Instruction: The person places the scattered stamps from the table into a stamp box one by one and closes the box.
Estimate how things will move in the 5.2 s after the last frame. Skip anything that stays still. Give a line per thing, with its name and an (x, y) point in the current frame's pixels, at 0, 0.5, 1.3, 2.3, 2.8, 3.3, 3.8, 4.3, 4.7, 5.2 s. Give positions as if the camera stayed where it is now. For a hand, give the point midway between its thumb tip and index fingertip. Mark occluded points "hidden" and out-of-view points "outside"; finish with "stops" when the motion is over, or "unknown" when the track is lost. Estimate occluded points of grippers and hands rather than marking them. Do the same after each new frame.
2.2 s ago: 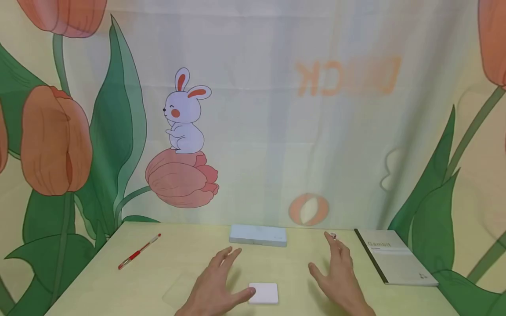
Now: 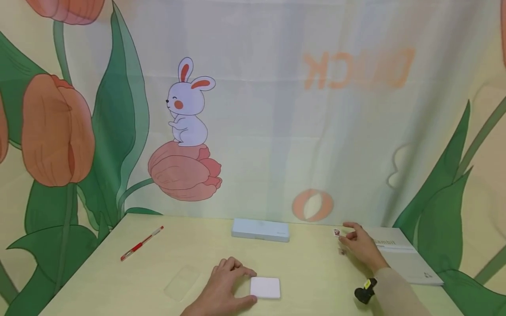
white stamp with red picture: (337, 233) (337, 232) (339, 235) (333, 234) (324, 236) (309, 242) (295, 251) (277, 266) (268, 276) (260, 283)
right hand: (335, 224) (332, 224) (332, 229) (329, 223) (320, 226) (307, 233) (294, 242) (277, 254) (267, 262) (260, 269)

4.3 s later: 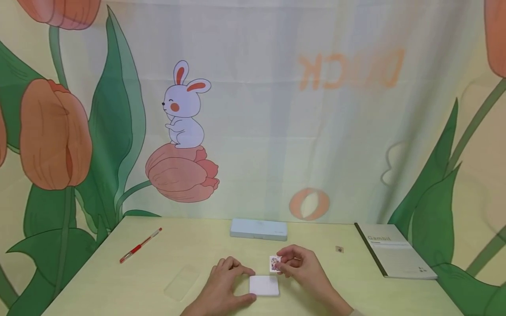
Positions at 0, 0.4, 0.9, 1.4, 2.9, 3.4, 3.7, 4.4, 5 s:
white stamp with red picture: (275, 264) (266, 274) (258, 281) stops
right hand: (275, 252) (265, 261) (258, 267) (259, 271) (288, 230) (320, 216) (331, 218) (333, 230) (333, 240)

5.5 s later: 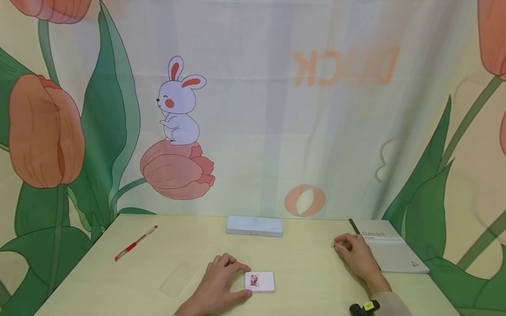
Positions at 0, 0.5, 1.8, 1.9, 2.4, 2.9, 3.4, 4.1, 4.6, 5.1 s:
small tan stamp: (334, 244) (335, 245) (318, 237) (315, 237) (305, 239) (300, 240) (292, 245) (274, 270) (269, 277) (268, 279)
right hand: (328, 237) (328, 237) (316, 229) (313, 229) (302, 230) (297, 232) (289, 237) (273, 258) (268, 266) (267, 267)

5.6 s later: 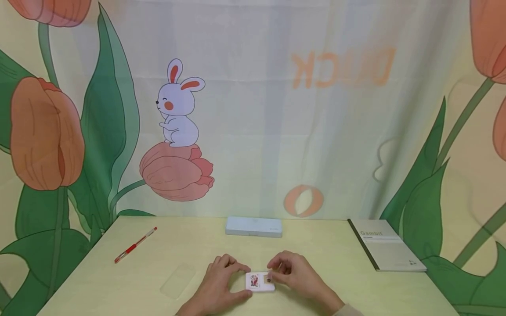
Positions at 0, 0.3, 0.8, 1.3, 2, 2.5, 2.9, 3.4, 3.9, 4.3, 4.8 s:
left hand: (253, 271) (253, 271) (252, 271) (253, 271) (230, 245) (203, 246) (194, 265) (187, 273) (183, 275) stops

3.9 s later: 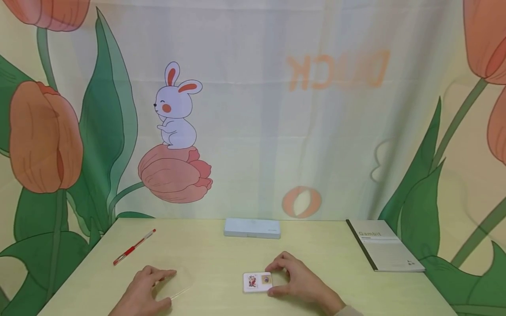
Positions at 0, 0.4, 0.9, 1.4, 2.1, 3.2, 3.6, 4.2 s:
clear plastic box lid: (175, 286) (173, 286) (173, 290) (181, 286) (217, 266) (254, 277) stops
left hand: (182, 277) (182, 279) (183, 280) (190, 275) (223, 256) (255, 269) stops

